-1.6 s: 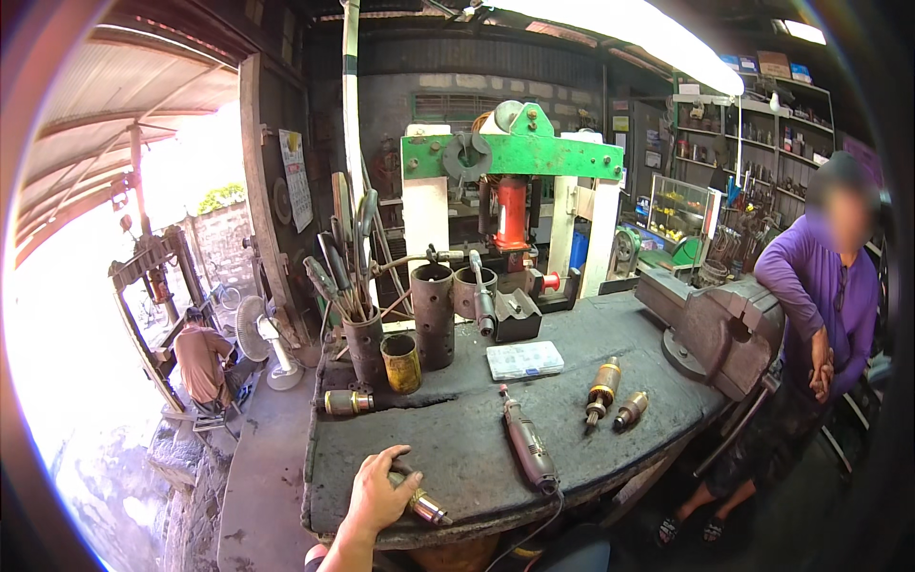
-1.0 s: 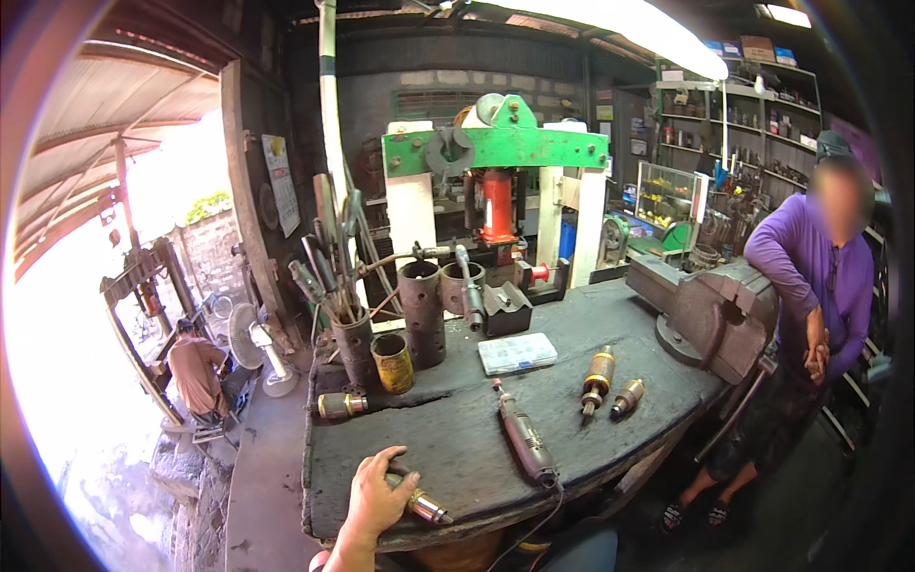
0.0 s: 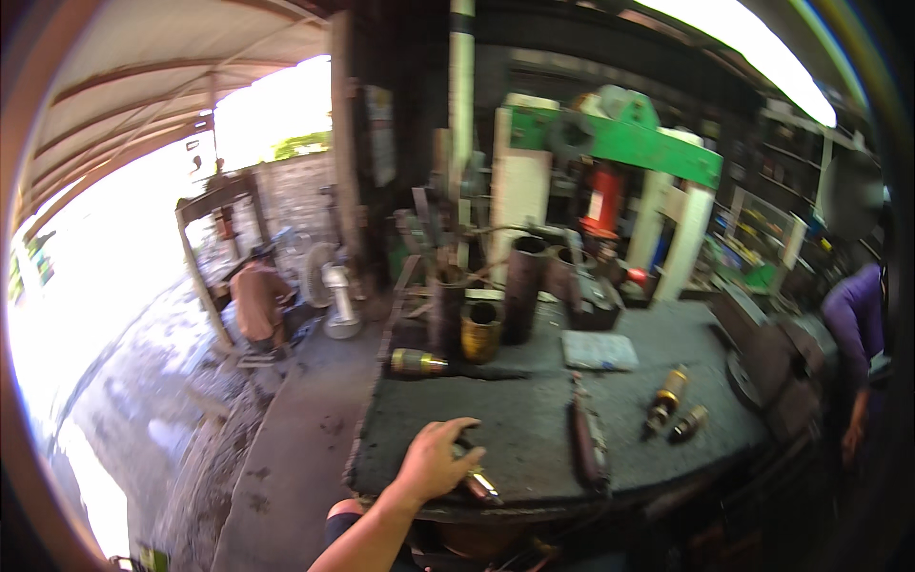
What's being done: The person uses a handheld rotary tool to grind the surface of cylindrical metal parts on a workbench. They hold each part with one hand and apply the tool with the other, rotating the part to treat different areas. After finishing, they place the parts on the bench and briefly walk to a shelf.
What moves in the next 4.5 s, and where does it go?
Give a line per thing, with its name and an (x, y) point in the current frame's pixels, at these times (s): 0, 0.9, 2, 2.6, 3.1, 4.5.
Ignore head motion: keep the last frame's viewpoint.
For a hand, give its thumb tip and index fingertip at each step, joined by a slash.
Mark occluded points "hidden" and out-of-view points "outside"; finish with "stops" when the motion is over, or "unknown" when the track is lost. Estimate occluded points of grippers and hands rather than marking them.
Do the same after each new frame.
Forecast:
motor armature with copper commutator: (473, 473) (452, 467) (447, 463) (451, 464) (453, 466) (473, 478)
left hand: (480, 452)/(474, 422) (458, 447)/(453, 420) (450, 440)/(448, 414) (452, 442)/(451, 416) (456, 445)/(453, 418) (479, 461)/(476, 432)

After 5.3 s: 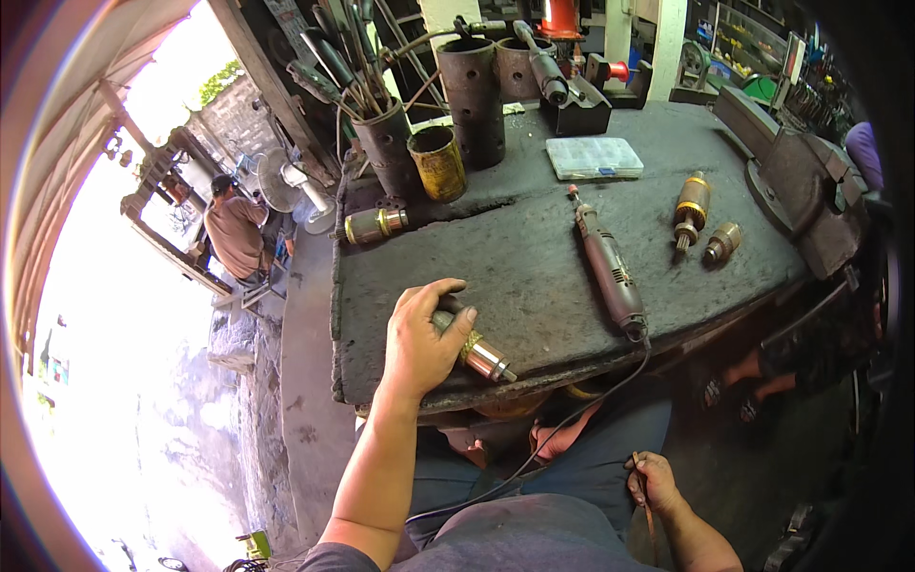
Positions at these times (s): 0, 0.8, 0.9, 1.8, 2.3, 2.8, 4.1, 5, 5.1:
motor armature with copper commutator: (470, 345) (476, 345) (479, 345) (491, 351) stops
thin hacksaw blade scraper: (642, 490) (587, 435) (559, 420) (528, 377) (530, 376) hidden (519, 369) stops
left hand: (467, 316)/(457, 284) (462, 308)/(467, 287) (466, 306)/(469, 286) (481, 306)/(481, 291) (481, 307)/(480, 295) stops
right hand: (640, 461)/(628, 468) (580, 442)/(582, 423) (560, 436)/(560, 415) (527, 377)/(529, 380) (524, 375)/(528, 381) (510, 370)/(515, 372) (518, 369)/(525, 375) stops

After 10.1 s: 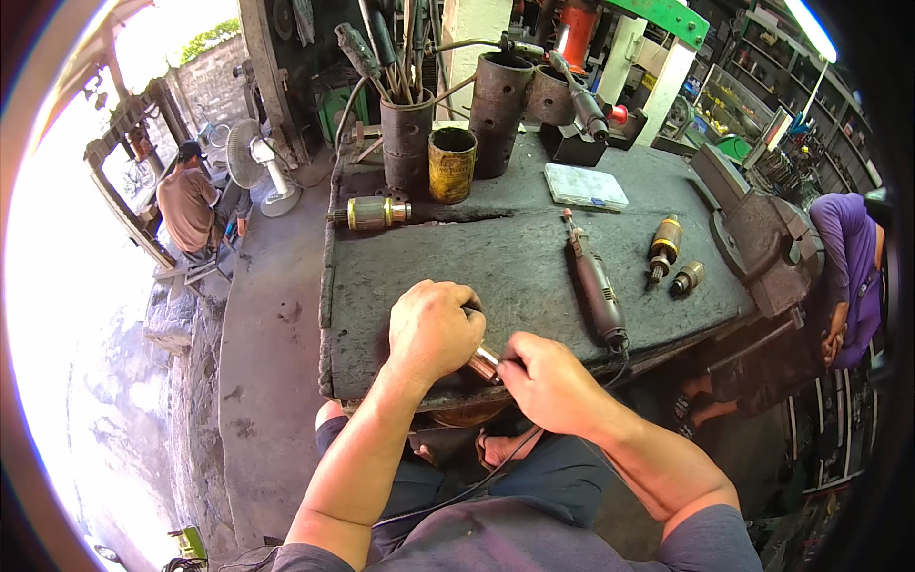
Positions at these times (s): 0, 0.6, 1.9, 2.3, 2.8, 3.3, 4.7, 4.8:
left hand: (470, 313)/(472, 310) (472, 312)/(471, 309) (470, 311)/(473, 308) (469, 314)/(471, 311) (462, 317)/(468, 312) (455, 324)/(467, 319) (465, 318)/(470, 319) (462, 317)/(467, 318)

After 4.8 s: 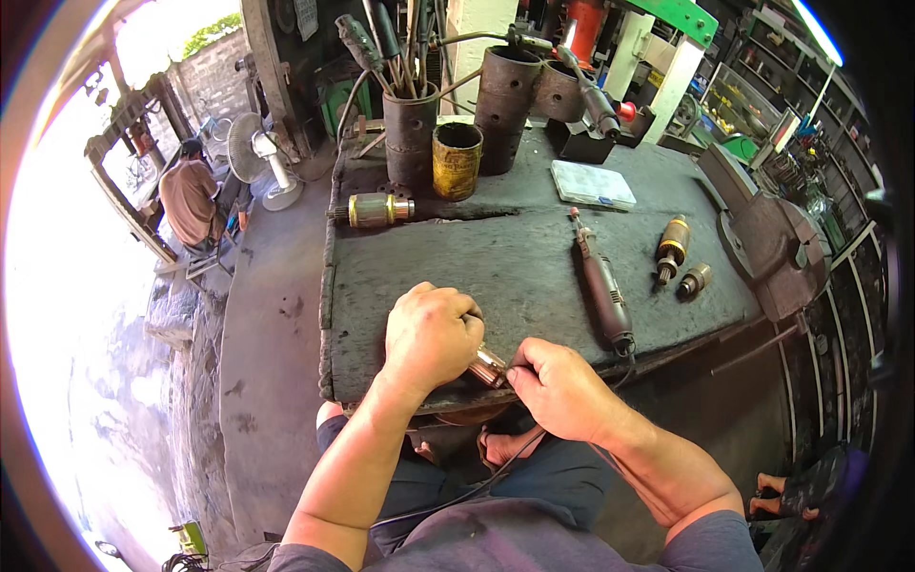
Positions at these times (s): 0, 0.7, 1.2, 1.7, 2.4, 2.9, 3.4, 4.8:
left hand: (466, 318)/(471, 319) (464, 318)/(471, 318) (459, 323)/(468, 319) (452, 331)/(464, 325) stops

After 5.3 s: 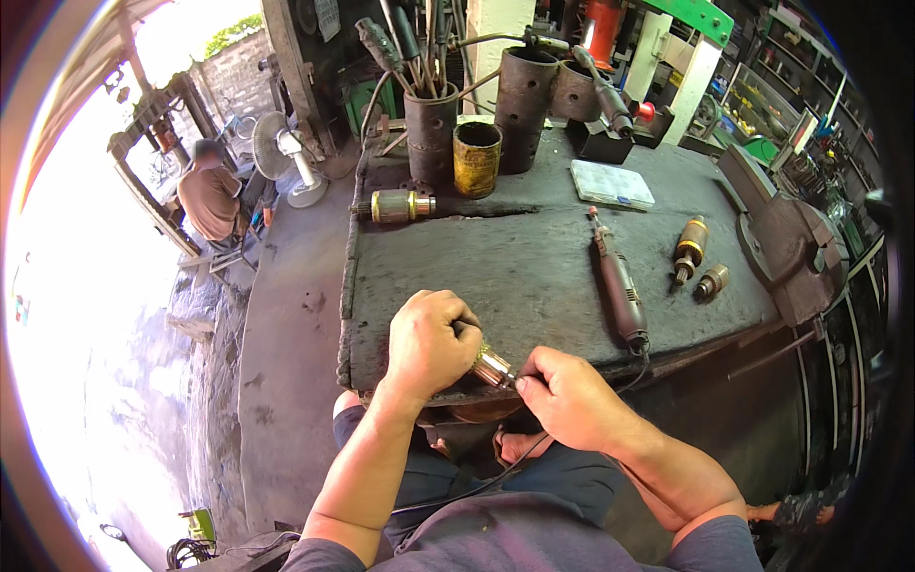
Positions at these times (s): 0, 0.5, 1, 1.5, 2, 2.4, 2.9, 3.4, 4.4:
thin hacksaw blade scraper: (518, 379) (518, 378) (519, 377) (520, 376) (520, 376) (519, 377) (519, 377) (521, 418) (521, 480)
right hand: (518, 383)/(523, 390) (511, 378)/(517, 381) (508, 375)/(515, 380) (516, 371)/(525, 378) (511, 373)/(519, 375) (511, 374)/(519, 375) (515, 376)/(522, 379) (510, 374)/(524, 378) (523, 491)/(527, 479)

